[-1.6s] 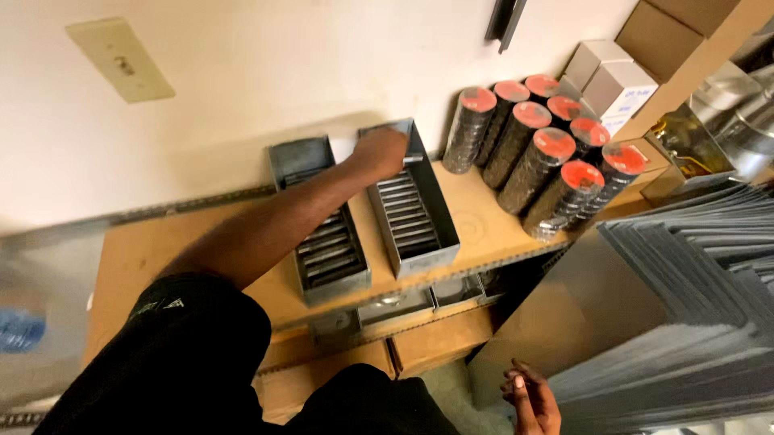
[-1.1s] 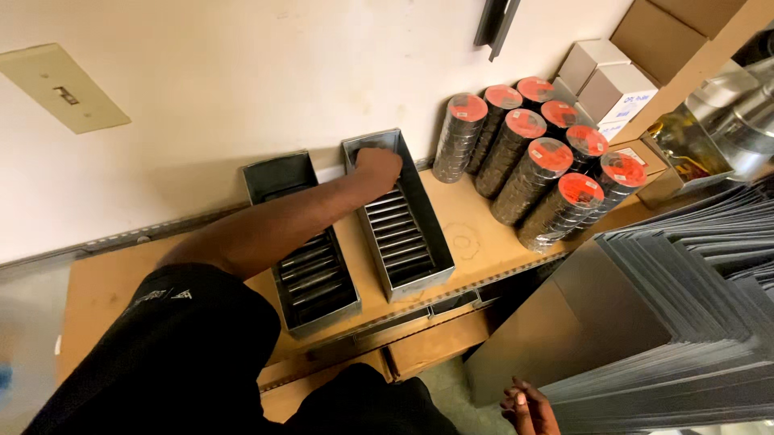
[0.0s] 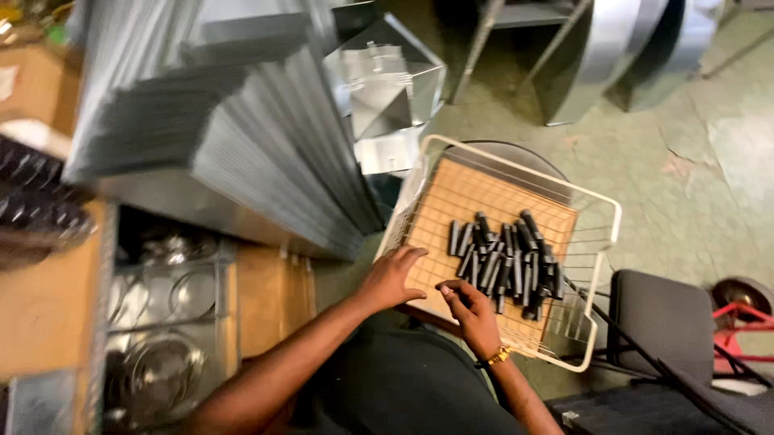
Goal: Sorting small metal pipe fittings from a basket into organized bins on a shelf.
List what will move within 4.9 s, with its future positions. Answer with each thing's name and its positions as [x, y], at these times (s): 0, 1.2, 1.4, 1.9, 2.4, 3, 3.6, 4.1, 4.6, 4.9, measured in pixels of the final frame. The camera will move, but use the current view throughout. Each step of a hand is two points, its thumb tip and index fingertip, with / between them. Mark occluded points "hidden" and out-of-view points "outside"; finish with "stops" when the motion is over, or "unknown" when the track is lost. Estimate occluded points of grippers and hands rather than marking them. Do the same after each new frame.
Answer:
dark threaded metal pipe fitting: hidden [488, 262] [454, 267] [300, 303] [96, 391] hidden hidden hidden hidden hidden
left hand: [425, 298]/[429, 251] [491, 298]/[483, 228] [470, 318]/[440, 227] [246, 334]/[276, 298] [103, 403]/[106, 382] outside outside [436, 276]/[420, 277] [470, 244]/[454, 243] [471, 239]/[459, 243]
right hand: [444, 290]/[436, 287] [495, 265]/[477, 263] [461, 267]/[454, 270] [318, 296]/[315, 294] [220, 271]/[197, 320] [267, 282]/[257, 277] [342, 279]/[332, 274] [461, 294]/[448, 287] [566, 316]/[554, 304] [572, 315]/[559, 304]

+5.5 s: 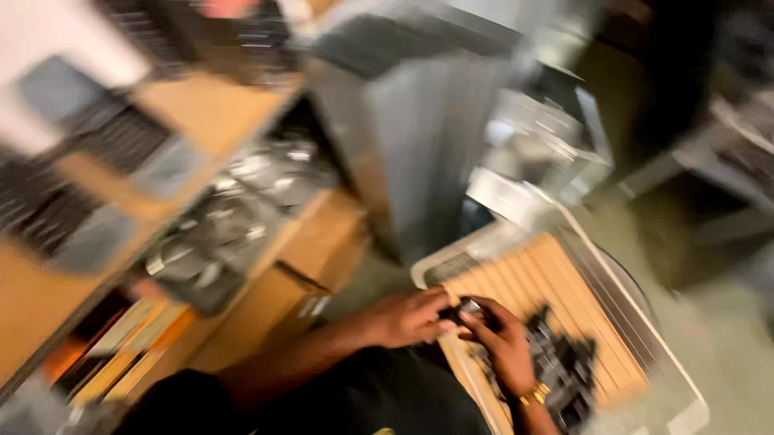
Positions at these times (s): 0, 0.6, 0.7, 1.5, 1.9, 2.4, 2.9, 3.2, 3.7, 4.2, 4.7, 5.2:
dark threaded metal pipe fitting: [457, 313] [118, 269] outside hidden hidden hidden hidden hidden hidden hidden hidden hidden
dark threaded metal pipe fitting: hidden hidden hidden hidden hidden hidden hidden hidden hidden [414, 295] [212, 236] [112, 117]
left hand: [450, 326]/[447, 313] [182, 273]/[182, 258] [72, 243]/[67, 228] [70, 199]/[77, 202] [126, 237]/[92, 242] [288, 313]/[264, 301] [365, 305]/[338, 301] [381, 301]/[356, 301] [397, 295]/[379, 293] [402, 295]/[402, 279] [194, 240]/[211, 231] [130, 126]/[109, 125]
right hand: [463, 317]/[462, 299] [267, 288]/[271, 261] [252, 283]/[255, 259] [327, 288]/[326, 267] [320, 304]/[326, 290] [440, 342]/[438, 351] [525, 343]/[538, 369] [497, 367]/[538, 333] [495, 369]/[541, 338] [407, 341]/[455, 254] [292, 314]/[278, 222] [313, 249]/[294, 185]

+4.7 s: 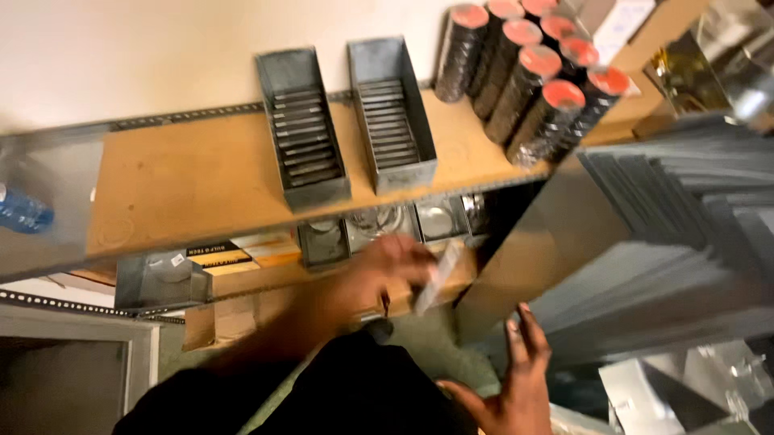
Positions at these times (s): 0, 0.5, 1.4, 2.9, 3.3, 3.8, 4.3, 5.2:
dark threaded metal pipe fitting: [438, 277] [400, 104] hidden hidden hidden hidden hidden hidden
dark threaded metal pipe fitting: hidden hidden hidden outside [497, 351] [400, 99] [397, 106] hidden
left hand: [428, 273]/[436, 268] [404, 117]/[394, 107] [498, 300]/[475, 279] [515, 432]/[511, 418] [499, 369]/[519, 338] [403, 119]/[397, 105] [383, 103]/[386, 109] outside
right hand: [442, 386]/[512, 323] [483, 334]/[520, 280] [491, 394]/[514, 382] outside [519, 368]/[507, 351] [480, 300]/[475, 288] [496, 306]/[496, 295] outside

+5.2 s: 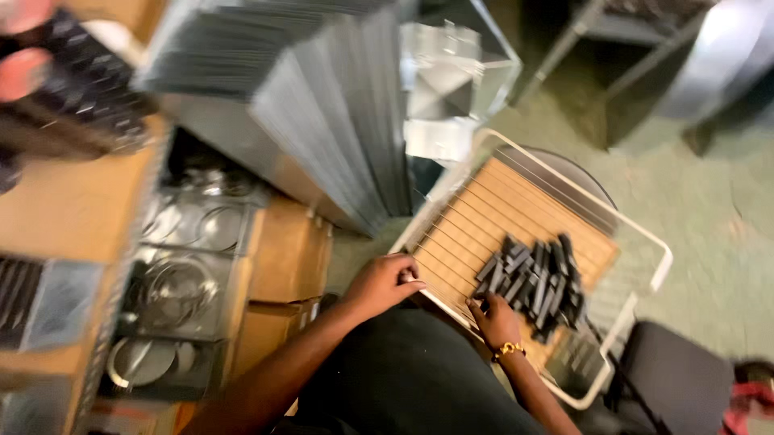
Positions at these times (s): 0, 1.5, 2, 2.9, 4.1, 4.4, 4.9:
dark threaded metal pipe fitting: hidden [395, 283] [158, 378] outside outside outside outside
left hand: [420, 287]/[416, 277] [395, 297]/[380, 283] [166, 384]/[150, 377] [0, 420]/outside outside outside outside
right hand: [465, 301]/[476, 300] [408, 282]/[405, 269] [236, 348]/[225, 338] [257, 255]/[258, 251] [265, 268]/[265, 265] [276, 272]/[274, 264] [309, 274]/[307, 267]

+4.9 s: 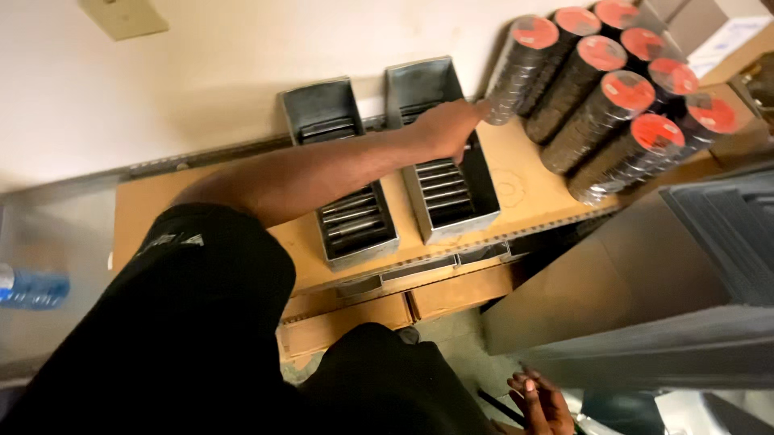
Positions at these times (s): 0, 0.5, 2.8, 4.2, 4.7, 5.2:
dark threaded metal pipe fitting: [462, 146] [440, 163] stops
dark threaded metal pipe fitting: hidden hidden hidden [431, 310] [358, 184] [371, 215]
dark threaded metal pipe fitting: hidden hidden hidden hidden [613, 411] [560, 358]
left hand: [469, 142]/[499, 100] [436, 151]/[438, 133] outside [472, 324]/[475, 315] [358, 194]/[377, 190] [362, 224]/[381, 207]
right hand: [529, 387]/[527, 375] [539, 391]/[533, 379] outside outside [678, 432]/[619, 398] [590, 354]/[556, 342]

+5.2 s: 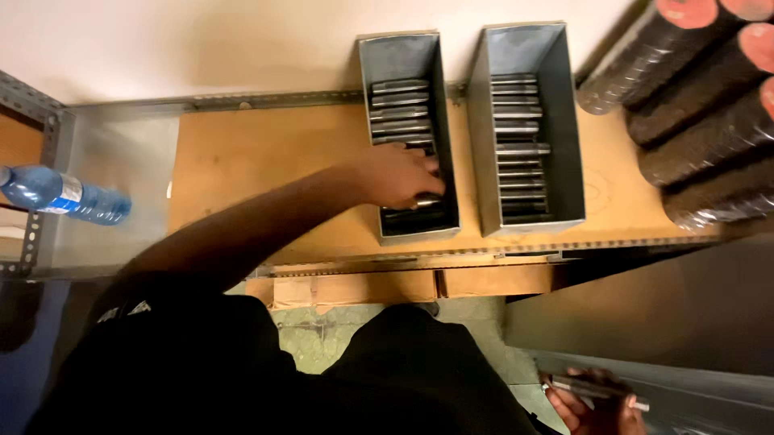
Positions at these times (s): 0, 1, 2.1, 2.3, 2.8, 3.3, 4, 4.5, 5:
dark threaded metal pipe fitting: [423, 198] [539, 143] [514, 147] [514, 147] [514, 147] hidden hidden hidden hidden
dark threaded metal pipe fitting: [595, 390] [581, 376] [481, 233] [418, 187] hidden hidden hidden hidden hidden
left hand: [413, 208]/[438, 193] [534, 161]/[569, 103] [477, 252]/[486, 228] [389, 187]/[390, 193] [407, 179]/[408, 184] [541, 240]/[539, 231] [630, 410]/[632, 405] outside outside
right hand: [632, 397]/[594, 371] [613, 379]/[576, 356] [488, 273]/[522, 197] [510, 276]/[515, 227] [614, 411]/[605, 399] unknown

